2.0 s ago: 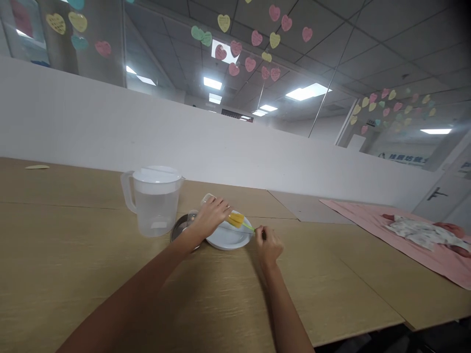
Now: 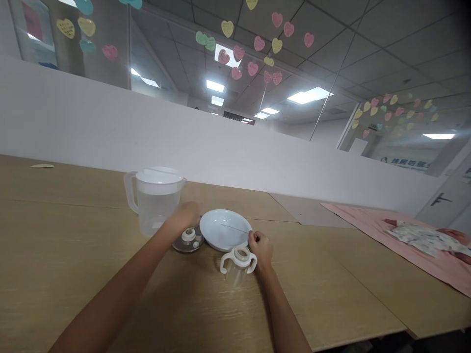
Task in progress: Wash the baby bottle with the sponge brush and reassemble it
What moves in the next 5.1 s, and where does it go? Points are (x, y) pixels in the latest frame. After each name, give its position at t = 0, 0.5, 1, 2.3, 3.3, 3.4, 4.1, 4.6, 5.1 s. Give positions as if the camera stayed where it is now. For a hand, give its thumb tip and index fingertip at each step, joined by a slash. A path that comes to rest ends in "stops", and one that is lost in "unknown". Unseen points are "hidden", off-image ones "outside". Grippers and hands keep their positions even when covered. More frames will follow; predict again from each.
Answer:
thin wire straw brush: (236, 228) (234, 228) (235, 227) (238, 228) (249, 219) (248, 220) (247, 224) (243, 225) (242, 228)
clear weighted straw with disc top: (196, 243) (196, 243) (196, 243) (186, 241) (222, 209) (224, 212) (228, 214) (229, 218) (232, 222)
left hand: (202, 222)/(203, 216) (186, 232)/(188, 231) (198, 228)/(198, 230) (195, 220)/(193, 224) (221, 206)/(222, 211) (223, 208)/(224, 214) (226, 214)/(227, 218) (230, 220)/(231, 223) (231, 224)/(232, 226)
right hand: (252, 233)/(252, 245) (250, 233)/(252, 245) (251, 232)/(251, 244) (255, 230)/(253, 238) (272, 224)/(268, 225) (271, 224)/(267, 225) (272, 224)/(266, 227) (263, 222)/(256, 226) (256, 224)/(251, 226)

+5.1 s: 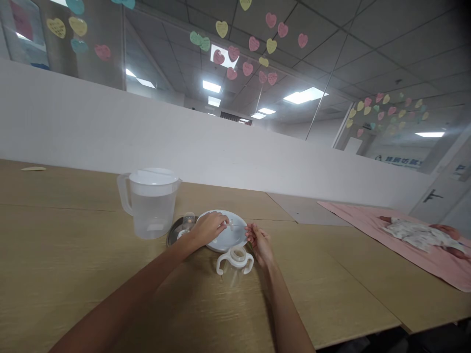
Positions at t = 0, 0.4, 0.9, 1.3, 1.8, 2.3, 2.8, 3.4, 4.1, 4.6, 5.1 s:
clear weighted straw with disc top: (228, 223) (232, 224) (233, 227) (228, 218) (228, 216) (228, 219) (230, 223) (237, 227) (233, 221) (229, 214) (232, 212)
left hand: (227, 224)/(228, 227) (229, 224)/(231, 227) (231, 226)/(233, 230) (227, 217)/(230, 222) (221, 216)/(227, 220) (221, 220)/(227, 224) (222, 221)/(228, 226) (229, 228)/(234, 232) (226, 220)/(232, 224) (223, 214)/(226, 218) (230, 213)/(232, 213)
right hand: (253, 224)/(248, 226) (248, 226)/(243, 228) (244, 227)/(239, 229) (258, 223)/(255, 224) (255, 226)/(255, 226) (254, 226)/(254, 226) (247, 228)/(246, 228) (243, 229)/(242, 228) (254, 226)/(258, 225) (258, 226)/(262, 226) unknown

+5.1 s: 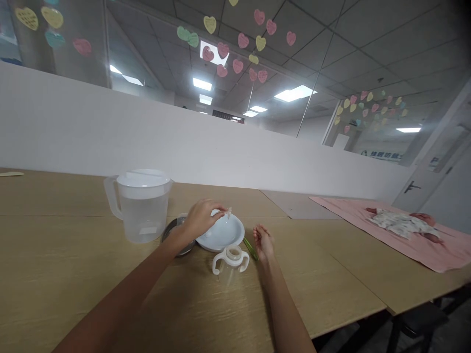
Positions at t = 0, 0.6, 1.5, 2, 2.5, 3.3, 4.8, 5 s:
thin wire straw brush: (239, 224) (237, 227) (236, 227) hidden hidden (224, 231) hidden hidden
clear weighted straw with disc top: (227, 212) (212, 219) (213, 211) (238, 220) (236, 252) stops
white screw collar with nipple: (177, 236) (177, 236) (177, 236) (177, 236) (177, 236) (179, 238) (244, 227) (245, 228)
left hand: (224, 213)/(227, 212) (210, 220)/(210, 228) (216, 207)/(218, 207) (241, 218)/(243, 218) (234, 248)/(238, 252) (181, 230)/(183, 230) (238, 231)/(240, 234) (242, 229)/(237, 235)

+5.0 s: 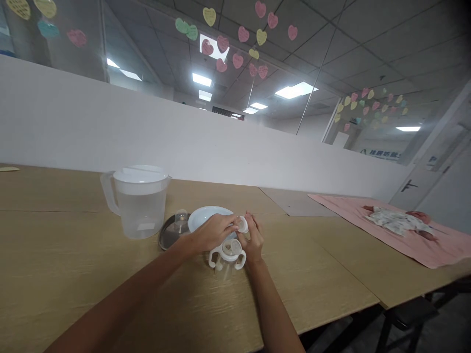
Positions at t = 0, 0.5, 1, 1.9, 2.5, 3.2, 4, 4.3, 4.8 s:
white screw collar with nipple: (241, 225) (236, 228) (239, 240) (231, 243) (230, 245) (230, 246) (230, 251) (230, 253) (230, 245)
left hand: (239, 225)/(234, 232) (234, 219)/(232, 225) (238, 234)/(237, 235) (233, 244)/(237, 242) (230, 242)/(238, 238) (238, 243)/(241, 237) (243, 238)/(230, 237) (242, 238)/(225, 238) (228, 245)/(241, 227)
right hand: (240, 228)/(245, 216) (239, 228)/(249, 213) (250, 223)/(251, 216) (252, 223)/(249, 220) (241, 241)/(234, 250) (240, 240)/(233, 249) (242, 242)/(234, 253) (242, 243)/(234, 254) (242, 241)/(234, 250)

